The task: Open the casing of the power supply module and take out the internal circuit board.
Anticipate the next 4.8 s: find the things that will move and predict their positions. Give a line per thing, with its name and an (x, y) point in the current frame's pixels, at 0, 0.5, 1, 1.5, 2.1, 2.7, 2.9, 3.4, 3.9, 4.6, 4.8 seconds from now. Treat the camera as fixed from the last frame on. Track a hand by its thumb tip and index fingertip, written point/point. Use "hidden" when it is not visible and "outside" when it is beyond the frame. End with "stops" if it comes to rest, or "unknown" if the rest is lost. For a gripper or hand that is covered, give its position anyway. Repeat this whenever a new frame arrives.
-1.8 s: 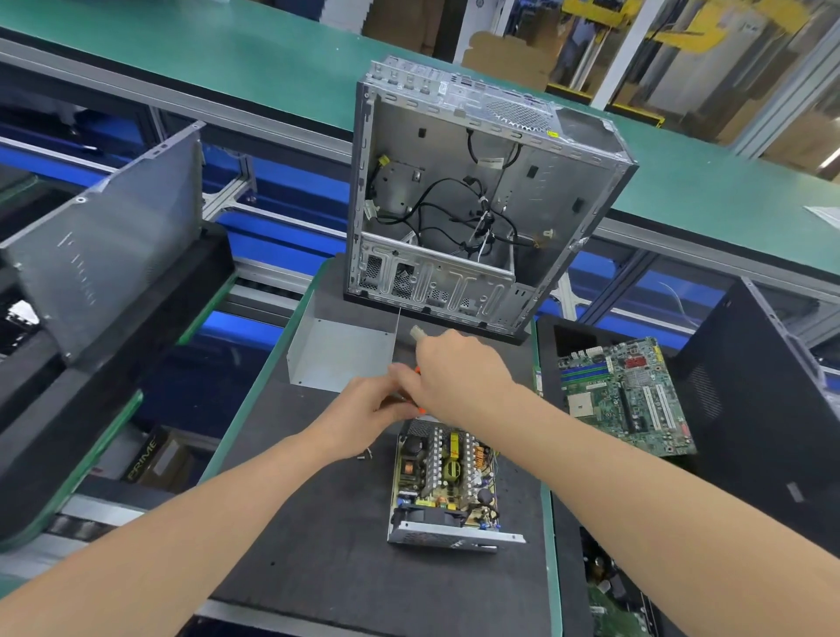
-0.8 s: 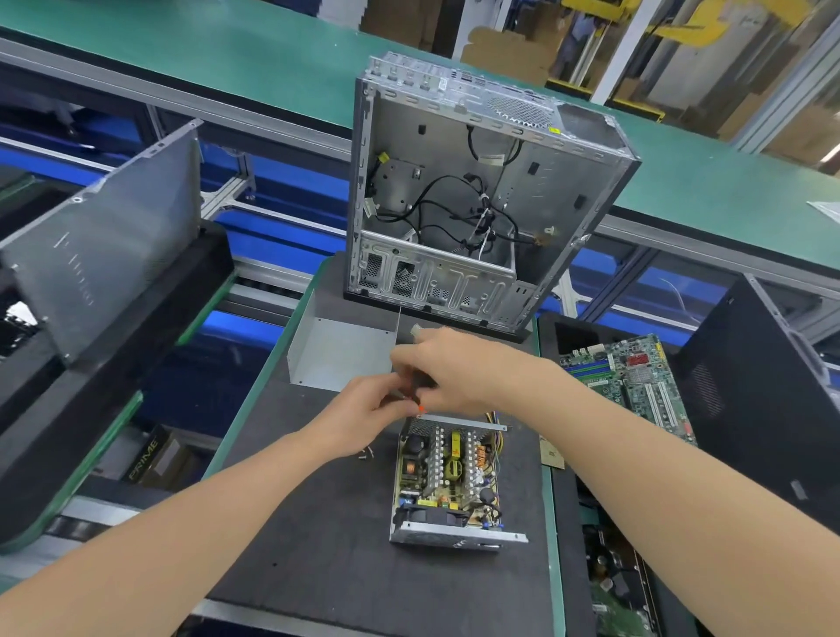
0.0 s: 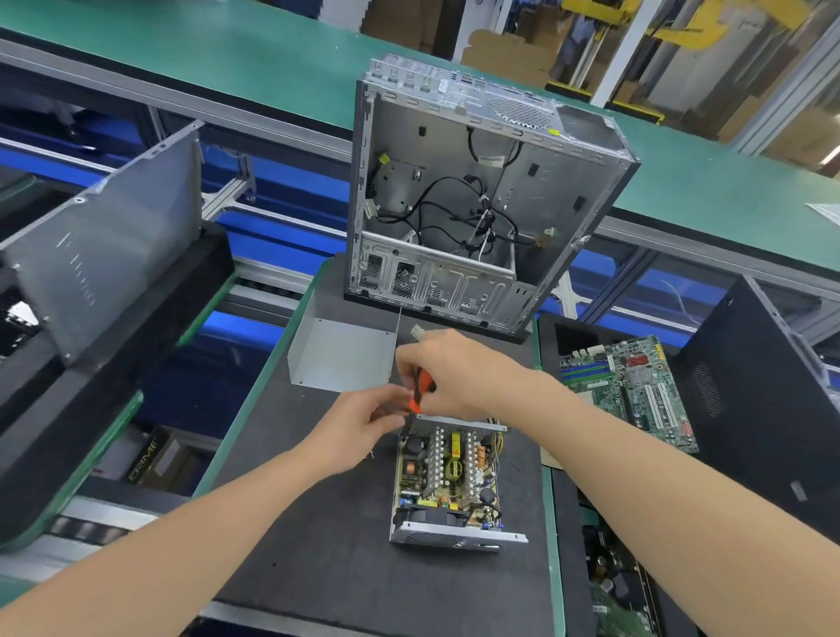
left hand: (397, 418)/(419, 402) (378, 439)/(392, 431) (393, 438)/(404, 437) (381, 432)/(395, 432) (379, 431)/(395, 431) (414, 417)/(422, 405) (419, 414)/(423, 408) (414, 415)/(418, 413) (416, 414)/(418, 410) (397, 415)/(422, 403) (385, 419)/(413, 408)
right hand: (414, 397)/(414, 388) (436, 386)/(421, 392) (431, 389)/(417, 392) (424, 397)/(412, 393) (425, 394)/(416, 387) (402, 397)/(398, 379) (390, 357)/(421, 351) (424, 404)/(412, 403) (412, 400)/(409, 393) (418, 397)/(410, 396) (426, 396)/(412, 398)

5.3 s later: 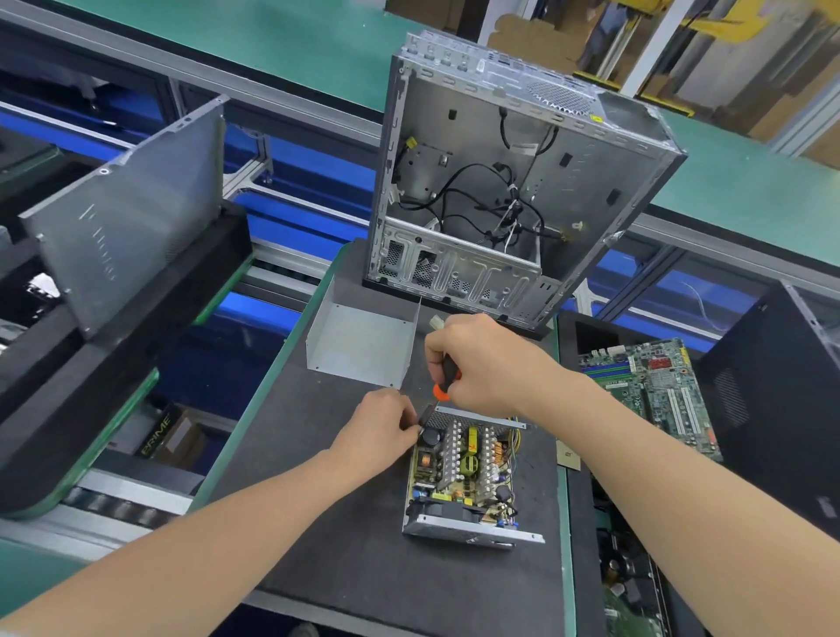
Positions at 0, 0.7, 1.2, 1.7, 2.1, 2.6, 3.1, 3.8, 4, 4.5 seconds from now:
left hand: (417, 425)/(414, 430) (414, 428)/(415, 425) (378, 424)/(412, 403) (388, 418)/(426, 404) (437, 406)/(443, 404) (436, 408)/(442, 406) (432, 411)/(438, 414) (432, 409)/(437, 406) (438, 415)/(436, 406) (432, 414)/(440, 412)
right hand: (459, 381)/(441, 385) (452, 390)/(434, 384) (443, 387)/(438, 377) (440, 387)/(435, 376) (416, 355)/(439, 351) (424, 384)/(436, 369) (439, 401)/(429, 397) (420, 371)/(445, 362) (430, 375)/(444, 369) (421, 365)/(443, 361)

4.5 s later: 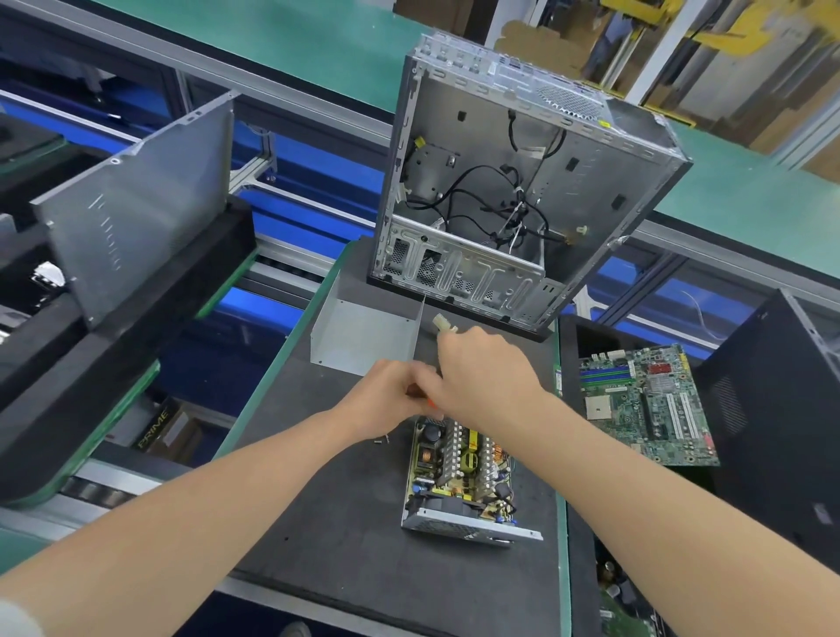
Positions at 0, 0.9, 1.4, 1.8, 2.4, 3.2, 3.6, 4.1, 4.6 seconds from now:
orange and black screwdriver: (437, 395) (443, 389) (442, 389) (445, 405) (444, 439) (433, 468) (429, 474) hidden hidden
left hand: (434, 411)/(443, 410) (409, 430)/(421, 409) (395, 427)/(405, 414) (370, 439)/(378, 432) (383, 467)/(402, 480) (366, 472)/(396, 482) (372, 471)/(399, 480) (412, 488)/(435, 496) (420, 478)/(419, 498)
right hand: (425, 361)/(447, 358) (452, 392)/(444, 385) (448, 394)/(446, 383) (446, 400)/(450, 391) (439, 428)/(451, 425) (433, 470)/(432, 467) (423, 468)/(429, 469) (432, 436)/(445, 445) (421, 451)/(423, 450)

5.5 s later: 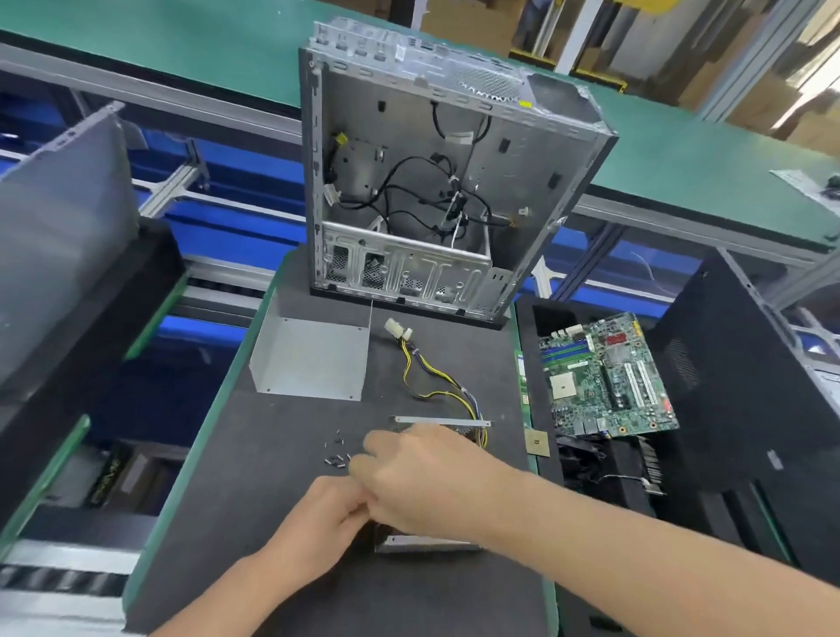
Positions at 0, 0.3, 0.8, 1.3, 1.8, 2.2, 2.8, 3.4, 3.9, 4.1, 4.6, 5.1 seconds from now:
left hand: (363, 505)/(376, 512) (352, 509)/(387, 514) (365, 496)/(391, 513) (363, 505)/(381, 514) (374, 494)/(396, 506) (365, 499)/(409, 532) (368, 494)/(393, 501) (370, 493)/(369, 514) (381, 495)/(405, 504) (379, 491)/(395, 504) (378, 494)/(402, 492) (400, 500)/(403, 505)
right hand: (398, 506)/(396, 496) (370, 509)/(356, 492) (390, 456)/(392, 472) (373, 469)/(389, 463) (380, 494)/(392, 480) (384, 456)/(403, 459) (374, 484)/(383, 469) (386, 481)/(391, 482) (393, 448)/(405, 448) (374, 495)/(380, 483) (393, 440)/(413, 450) (397, 508)/(387, 488)

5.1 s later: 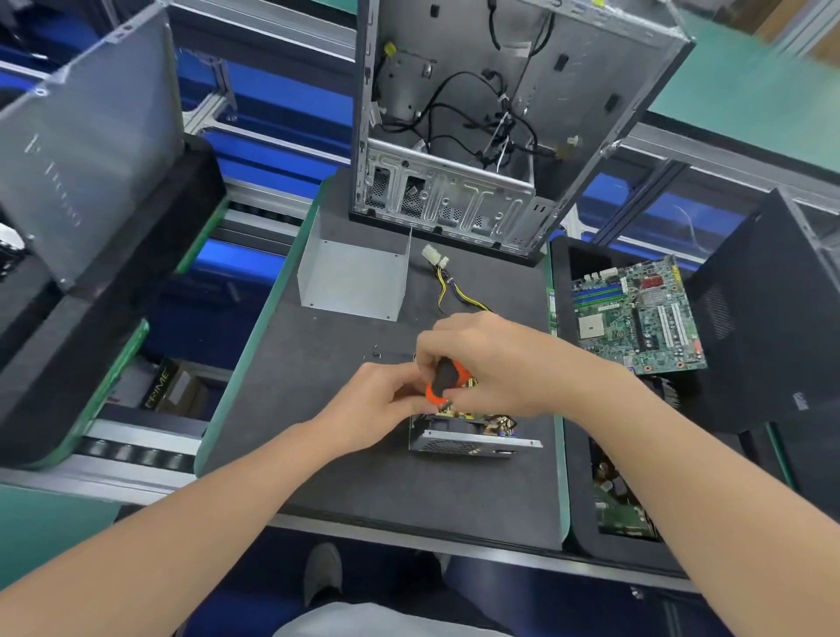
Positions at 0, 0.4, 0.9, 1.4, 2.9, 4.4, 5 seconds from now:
orange and black screwdriver: (442, 382) (448, 366) (440, 379) (439, 367) stops
left hand: (438, 401)/(443, 400) (448, 399)/(447, 394) (442, 396)/(443, 391) (439, 398)/(449, 389) (425, 387)/(439, 405) (434, 385)/(430, 402) (438, 385)/(440, 392)
right hand: (441, 397)/(433, 379) (424, 373)/(451, 347) (435, 396)/(432, 378) (419, 355)/(464, 360) (399, 350)/(452, 343) (402, 360)/(434, 350) (415, 398)/(425, 372)

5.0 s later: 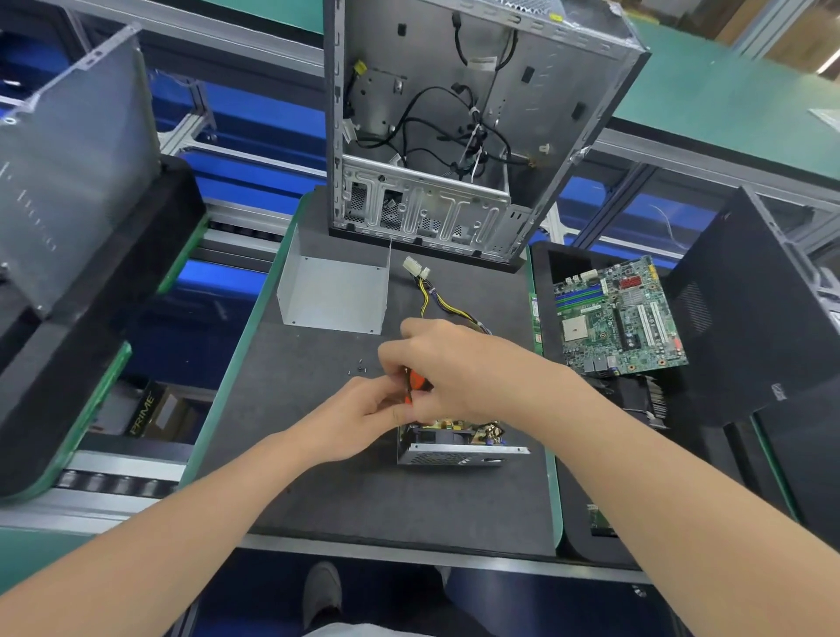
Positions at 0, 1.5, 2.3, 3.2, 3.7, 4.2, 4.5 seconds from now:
orange and black screwdriver: (415, 381) (431, 360) (435, 359) (451, 328) (578, 324) (604, 355) (605, 337)
open power supply with circuit board and wires: (453, 414) (453, 414) (453, 414) (453, 414) (453, 414) (456, 413) (470, 419)
left hand: (422, 396)/(425, 404) (428, 395)/(439, 394) (385, 425)/(395, 421) (355, 394)/(354, 384) (479, 324)/(485, 327) (537, 353)/(522, 330) (542, 386)/(545, 350)
right hand: (398, 412)/(407, 385) (397, 350)/(447, 355) (433, 371)/(430, 359) (454, 328)/(462, 314) (583, 313)/(594, 305) (605, 342)/(614, 335) (595, 341)/(602, 334)

